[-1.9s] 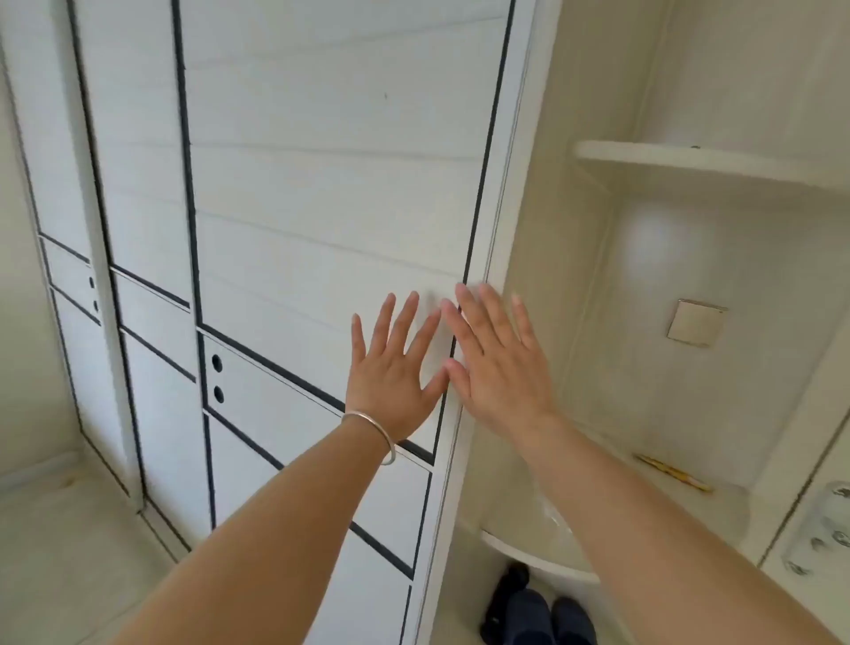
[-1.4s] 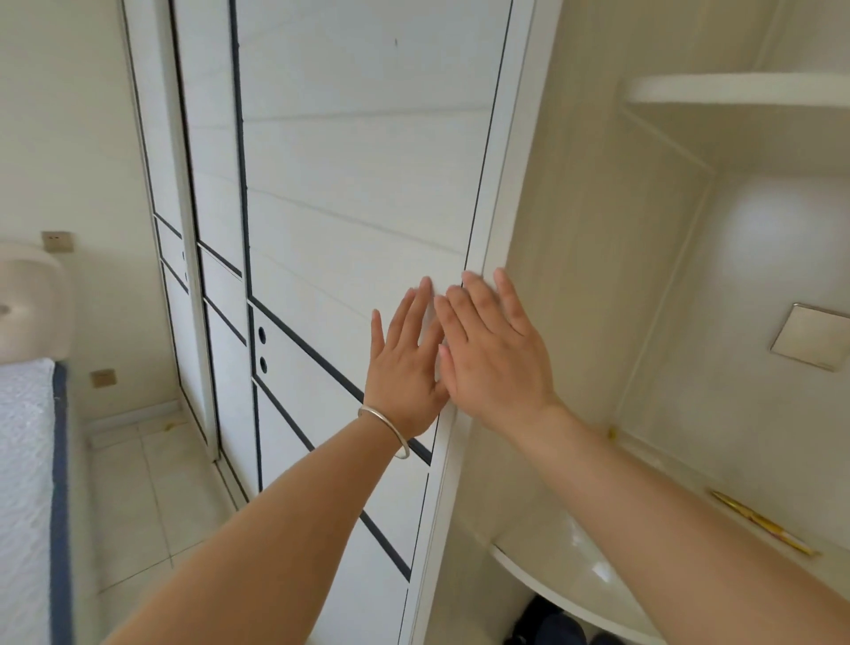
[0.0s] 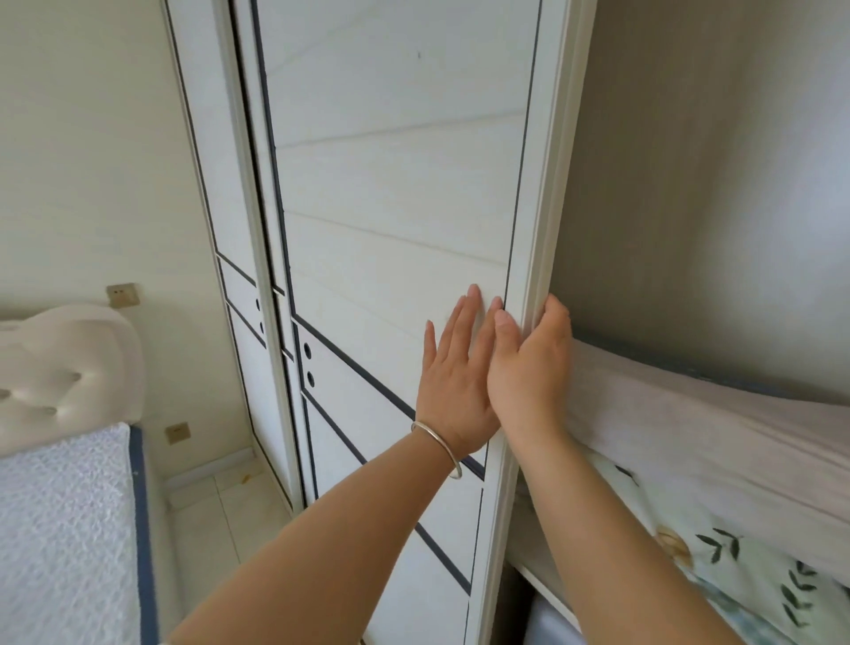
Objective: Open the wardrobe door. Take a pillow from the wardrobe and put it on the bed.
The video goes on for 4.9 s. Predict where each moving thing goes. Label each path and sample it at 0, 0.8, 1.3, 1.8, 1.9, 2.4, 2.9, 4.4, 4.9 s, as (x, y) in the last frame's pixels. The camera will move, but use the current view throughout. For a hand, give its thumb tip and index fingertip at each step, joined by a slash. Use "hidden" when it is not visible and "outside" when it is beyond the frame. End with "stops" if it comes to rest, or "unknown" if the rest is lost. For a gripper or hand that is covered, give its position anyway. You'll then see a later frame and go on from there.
white sliding wardrobe door with black trim: (398, 273) (338, 251) (329, 243) (344, 242) stops
pink pillow with gray quilted panel: (717, 452) (717, 452) (717, 452) (717, 452) (717, 452) (717, 452) (679, 378) (759, 222) (612, 179)
left hand: (515, 367)/(492, 297) (404, 309)/(392, 268) (382, 296)/(372, 260) (426, 308)/(406, 263) (468, 312)/(449, 268) (592, 339)/(541, 331) (579, 378)/(511, 383) (524, 255)/(483, 235) (446, 212)/(425, 170)
right hand: (508, 306)/(545, 291) (400, 280)/(434, 250) (379, 276)/(409, 245) (407, 278)/(424, 245) (448, 274)/(449, 253) (631, 311)/(636, 298) (645, 336)/(663, 320) (785, 231)/(773, 255) (848, 237)/(793, 247)

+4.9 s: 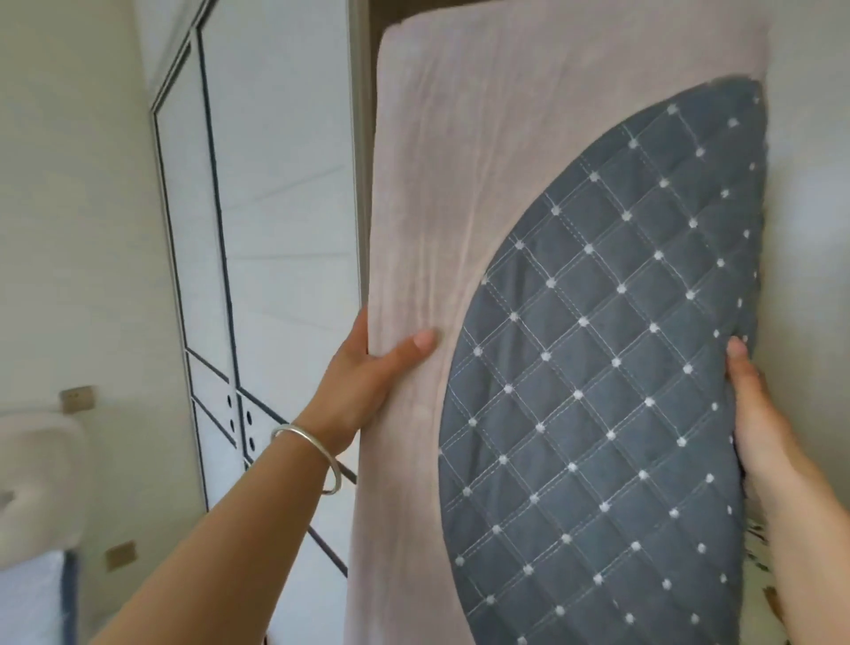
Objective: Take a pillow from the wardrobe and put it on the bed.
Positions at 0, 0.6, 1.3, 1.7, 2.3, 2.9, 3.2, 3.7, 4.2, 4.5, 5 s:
pink pillow with gray quilted panel: (558, 386) (131, 444) (47, 458) outside outside outside outside outside outside outside outside
left hand: (433, 336)/(409, 295) outside outside outside outside outside outside outside outside outside outside
right hand: (739, 341)/(709, 339) (335, 365)/(361, 357) (106, 370)/(122, 390) (17, 378)/(39, 395) outside outside outside outside outside outside outside

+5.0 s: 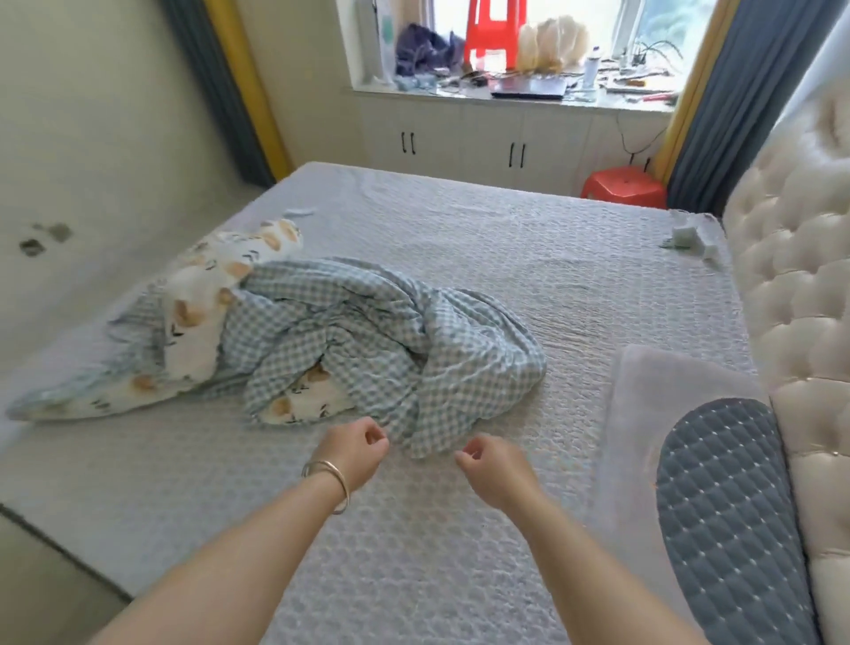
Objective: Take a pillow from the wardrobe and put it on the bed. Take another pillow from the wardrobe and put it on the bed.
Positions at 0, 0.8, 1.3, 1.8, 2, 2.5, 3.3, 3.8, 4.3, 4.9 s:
left hand: (387, 438)/(386, 443) outside outside outside unknown
right hand: (457, 447)/(463, 455) outside outside outside unknown

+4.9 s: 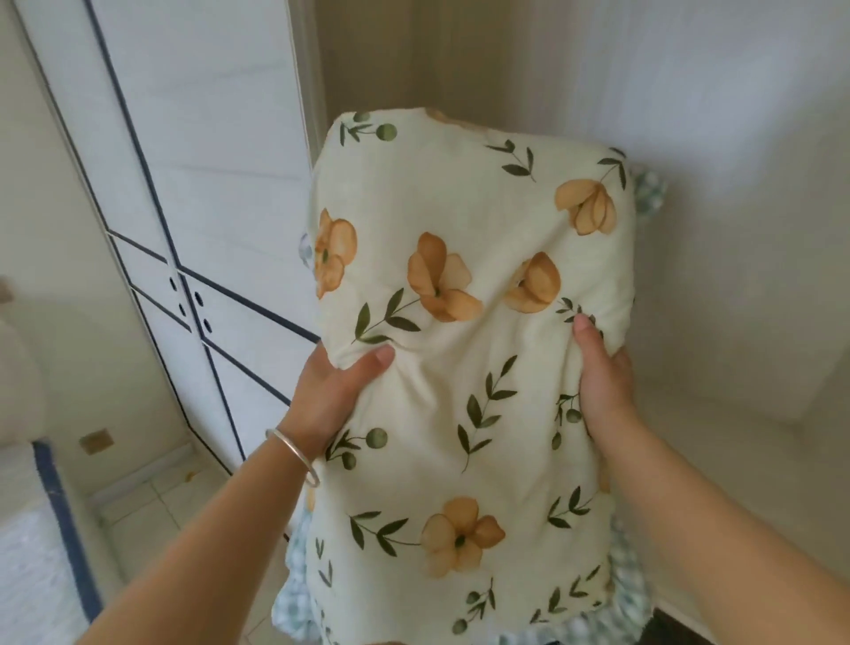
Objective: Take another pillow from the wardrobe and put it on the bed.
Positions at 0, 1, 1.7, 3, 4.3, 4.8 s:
floral pillow with checked ruffle: (465, 392) (28, 451) outside outside outside outside
left hand: (390, 351)/(381, 322) outside outside outside outside outside
right hand: (576, 316)/(574, 317) (85, 343)/(78, 354) outside outside outside outside

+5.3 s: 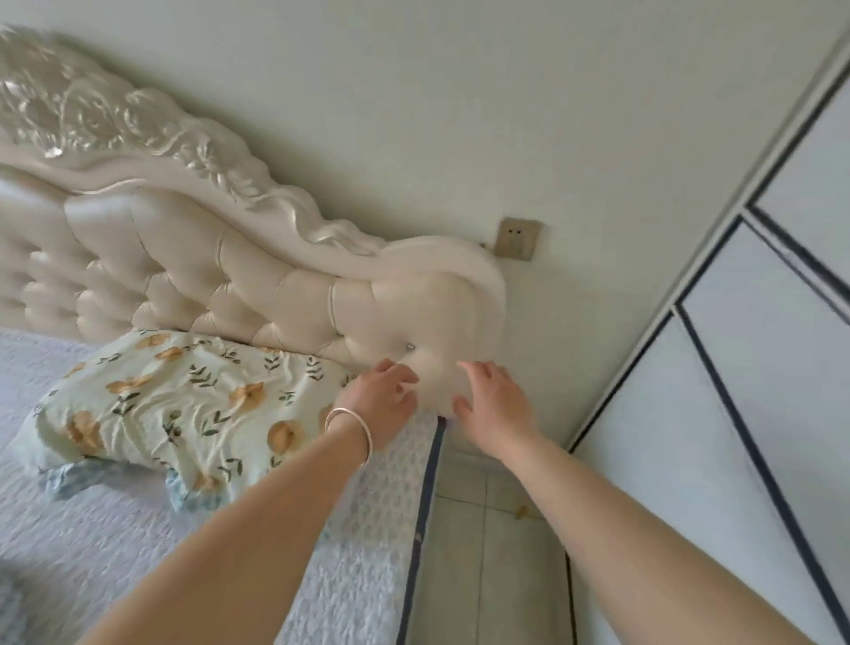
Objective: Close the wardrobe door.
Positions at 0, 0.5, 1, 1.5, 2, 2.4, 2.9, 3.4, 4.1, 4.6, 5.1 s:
left hand: (410, 391)/(416, 381) (772, 623)/(784, 607) unknown
right hand: (454, 390)/(461, 356) outside unknown

